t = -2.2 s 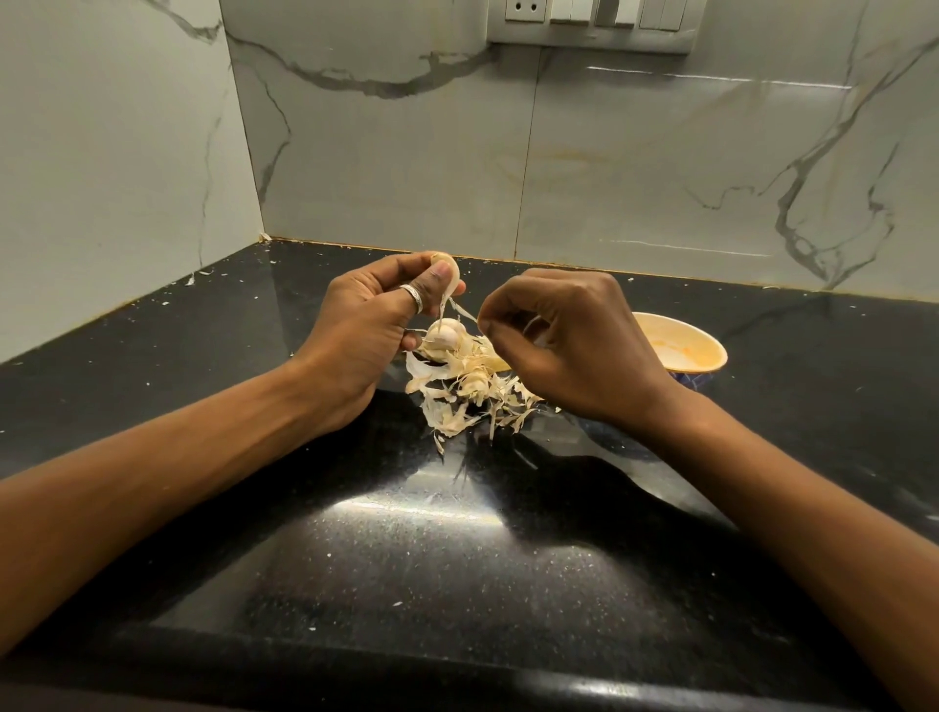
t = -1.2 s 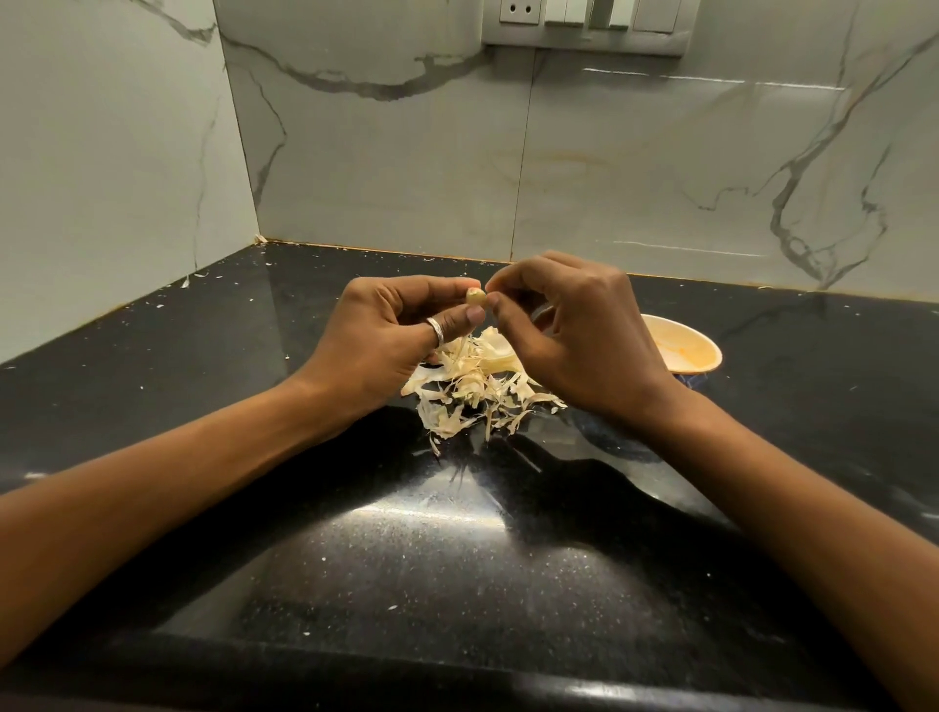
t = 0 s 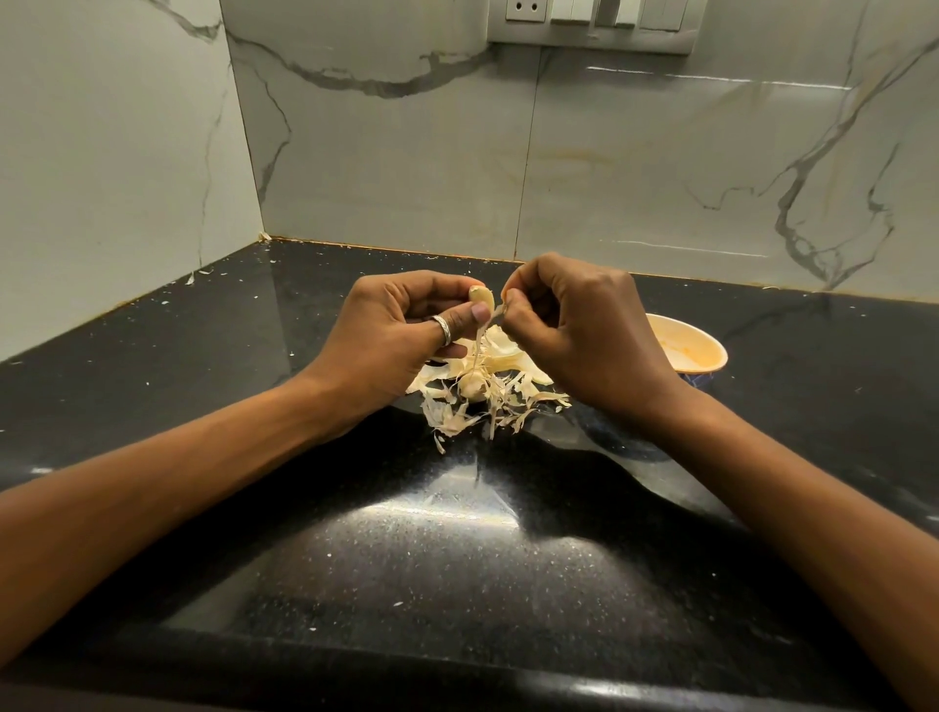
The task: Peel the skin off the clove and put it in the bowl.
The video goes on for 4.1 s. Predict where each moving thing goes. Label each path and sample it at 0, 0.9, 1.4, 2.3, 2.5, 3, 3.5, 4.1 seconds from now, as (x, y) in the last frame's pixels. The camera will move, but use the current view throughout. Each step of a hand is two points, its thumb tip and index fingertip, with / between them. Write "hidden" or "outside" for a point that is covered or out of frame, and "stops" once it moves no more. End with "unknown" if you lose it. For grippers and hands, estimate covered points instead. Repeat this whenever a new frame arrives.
garlic clove: (481, 299) (448, 276) (444, 274) (479, 297) (485, 304) (483, 313) (483, 321) (496, 316)
left hand: (481, 315)/(484, 292) (448, 280)/(450, 266) (447, 281)/(446, 265) (474, 309)/(485, 276) (480, 319)/(491, 285) (481, 327)/(486, 297) (481, 330)/(488, 302) (495, 327)/(497, 285)
right hand: (509, 293)/(508, 300) (491, 326)/(487, 332) (503, 324)/(502, 334) (508, 302)/(506, 300) (504, 296)/(503, 293) (501, 304)/(505, 312) (500, 311)/(503, 319) (511, 300)/(515, 311)

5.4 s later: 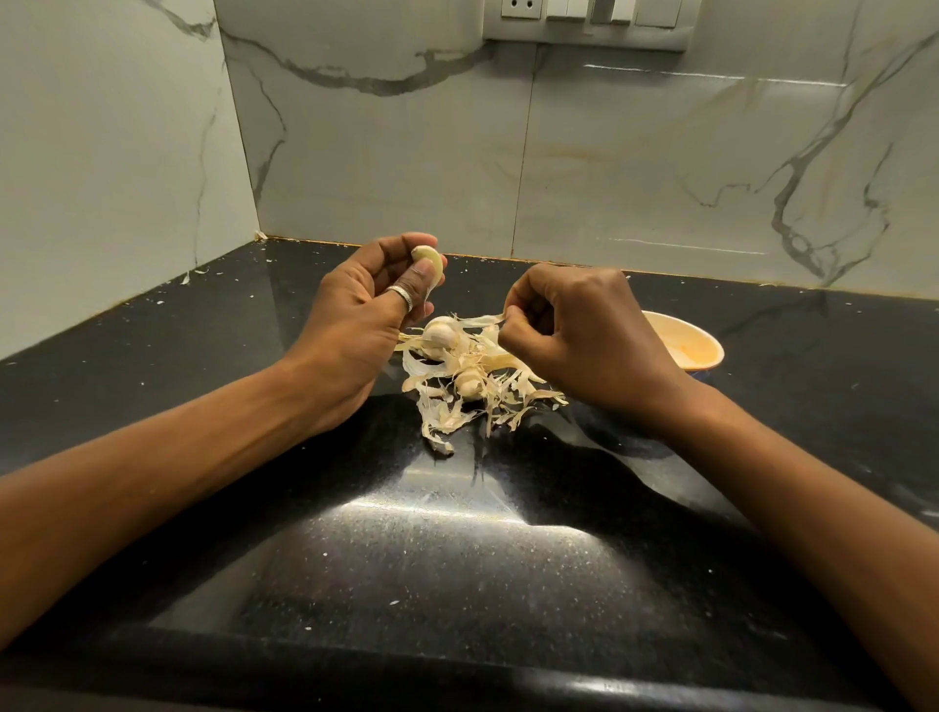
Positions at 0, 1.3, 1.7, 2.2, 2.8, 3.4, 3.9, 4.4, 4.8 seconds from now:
garlic clove: (430, 263) (476, 300) (476, 308) (474, 313) (476, 296) (480, 304) (477, 313) stops
left hand: (430, 265)/(435, 241) (478, 317)/(484, 285) (482, 328)/(482, 294) (482, 334)/(480, 300) (471, 318)/(482, 287) (478, 323)/(483, 294) (482, 327)/(479, 300) stops
right hand: (507, 311)/(509, 318) (495, 299)/(501, 299) (492, 305)/(496, 311) (490, 306)/(492, 314) (501, 300)/(490, 294) (489, 300)/(490, 294) (494, 304)/(487, 311) stops

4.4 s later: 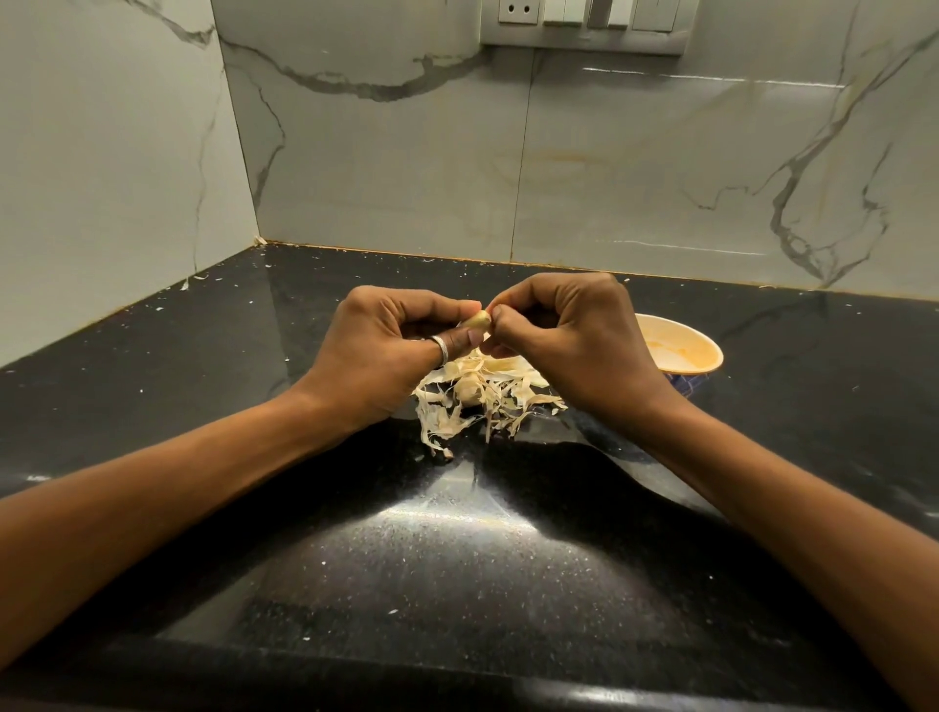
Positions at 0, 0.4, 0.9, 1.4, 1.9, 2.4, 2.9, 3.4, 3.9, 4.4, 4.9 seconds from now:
garlic clove: (478, 320) (474, 316) (477, 317) (479, 305) (491, 296) (478, 311) (481, 310) (485, 306) (483, 313) (480, 319) (483, 306)
left hand: (480, 336)/(481, 302) (477, 336)/(477, 300) (478, 333)/(480, 301) (476, 326)/(479, 298) (479, 324)/(475, 300) (460, 311)/(460, 304) (446, 313)/(457, 314) (440, 292)/(448, 296) (479, 313)/(471, 297) (466, 310)/(464, 309) (449, 298)/(451, 298)
right hand: (494, 311)/(487, 314) (494, 315)/(488, 314) (496, 311)/(488, 316) (484, 313)/(484, 295) (503, 293)/(501, 282) (478, 318)/(486, 298) (485, 313)/(484, 294) (492, 309)/(490, 282) (479, 320)/(480, 301) (477, 324)/(478, 305) (486, 313)/(491, 291)

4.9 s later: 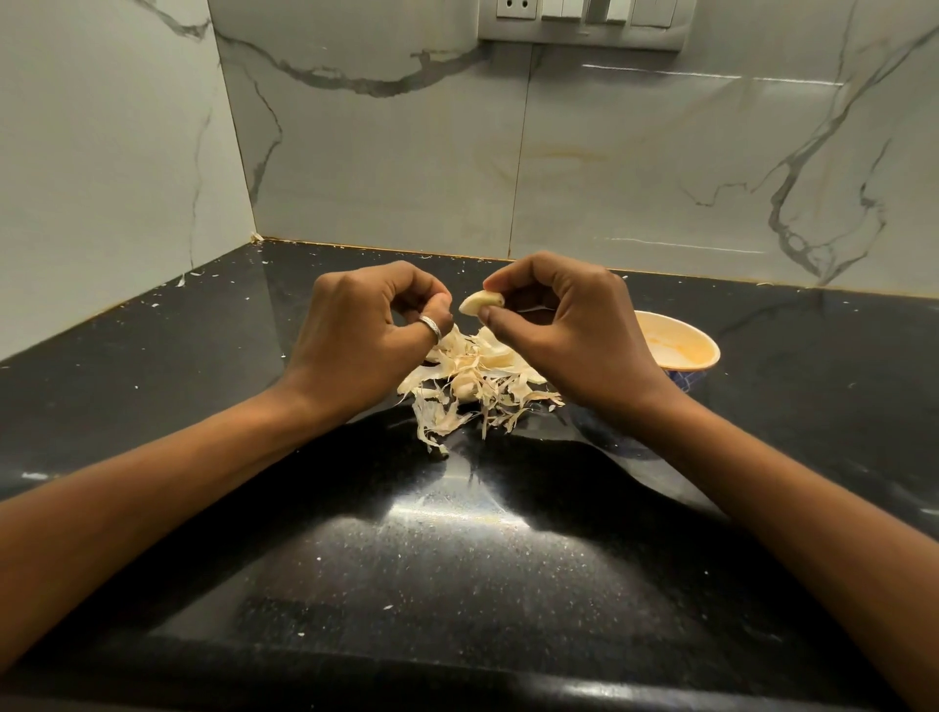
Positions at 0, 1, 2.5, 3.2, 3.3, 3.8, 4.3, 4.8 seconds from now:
left hand: (445, 294)/(447, 294) (448, 307)/(451, 284) (475, 335)/(462, 316) (470, 324)/(454, 312) (470, 323)/(460, 307) (458, 324)/(461, 322) (448, 313)/(447, 316) (447, 310)/(449, 295)
right hand: (482, 309)/(488, 287) (486, 305)/(491, 286) (495, 309)/(477, 297) (504, 304)/(485, 297) (505, 304)/(487, 297) (496, 308)/(485, 309) (497, 306)/(484, 306) (502, 301)/(489, 292)

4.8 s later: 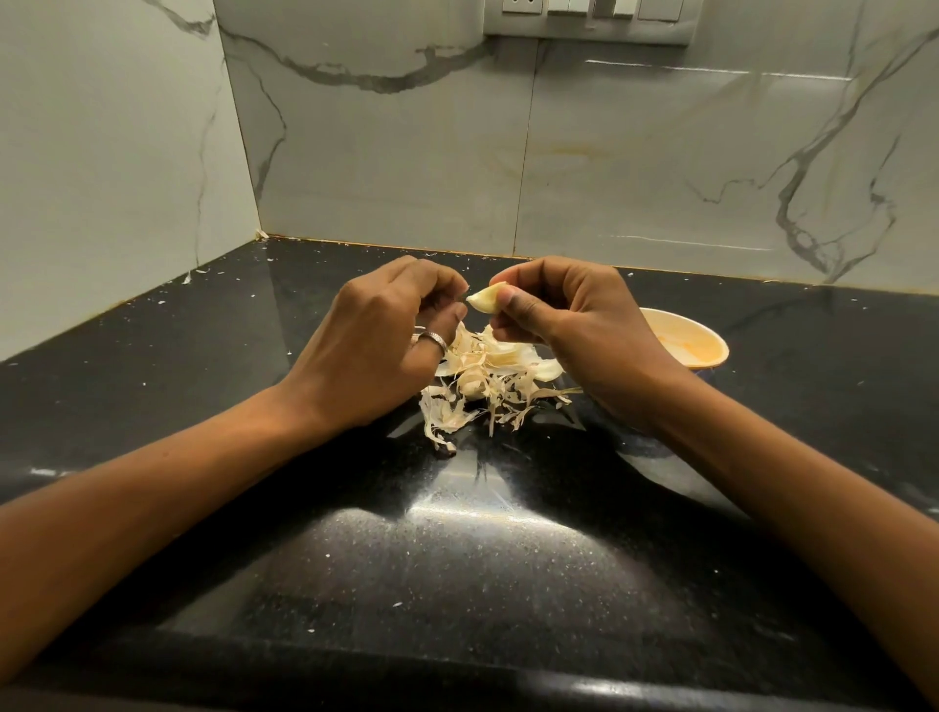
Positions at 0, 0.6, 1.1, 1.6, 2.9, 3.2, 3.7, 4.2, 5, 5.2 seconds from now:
left hand: (453, 308)/(456, 293) (460, 307)/(455, 311) (453, 305)/(455, 308) (468, 309)/(467, 305) (446, 298)/(460, 291) (453, 298)/(443, 298) (435, 289)/(458, 291) (457, 295)/(456, 292) (485, 325)/(472, 317) (477, 324)/(471, 315)
right hand: (509, 298)/(495, 289) (504, 304)/(491, 299) (500, 304)/(486, 289) (494, 304)/(488, 297) (496, 310)/(487, 281) (499, 313)/(490, 287) (494, 320)/(477, 294) (490, 307)/(491, 300) stops

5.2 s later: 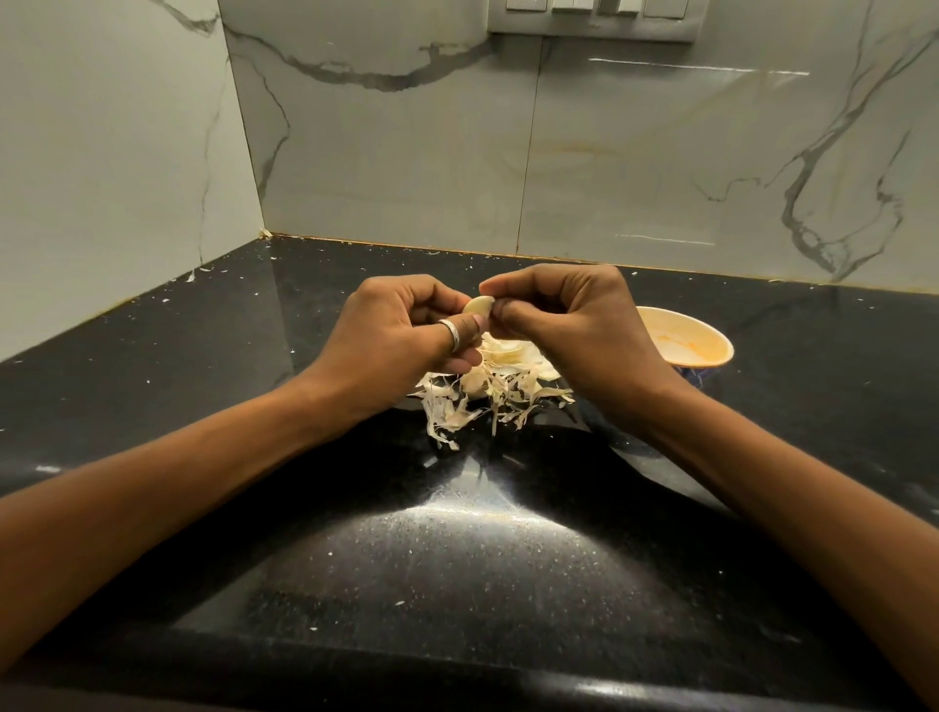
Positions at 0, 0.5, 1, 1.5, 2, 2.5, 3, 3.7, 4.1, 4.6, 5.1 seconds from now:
garlic clove: (478, 308) (478, 310) (476, 305) (478, 308) (479, 305) (481, 306) (477, 305) (478, 300) (476, 292) (479, 289) (470, 295)
left hand: (479, 322)/(474, 314) (478, 327)/(472, 321) (474, 321)/(474, 318) (476, 326)/(475, 315) (474, 321)/(476, 313) (478, 324)/(477, 314) (475, 323)/(474, 319) (472, 315)/(480, 314) (467, 304)/(478, 304) (470, 298)/(488, 293) (475, 310)/(472, 293)
right hand: (497, 308)/(486, 291) (489, 307)/(484, 301) (505, 306)/(490, 301) (499, 314)/(491, 311) (500, 320)/(486, 306) (497, 313)/(487, 302) (489, 309)/(481, 303) (497, 309)/(485, 299) (502, 299)/(490, 302) stops

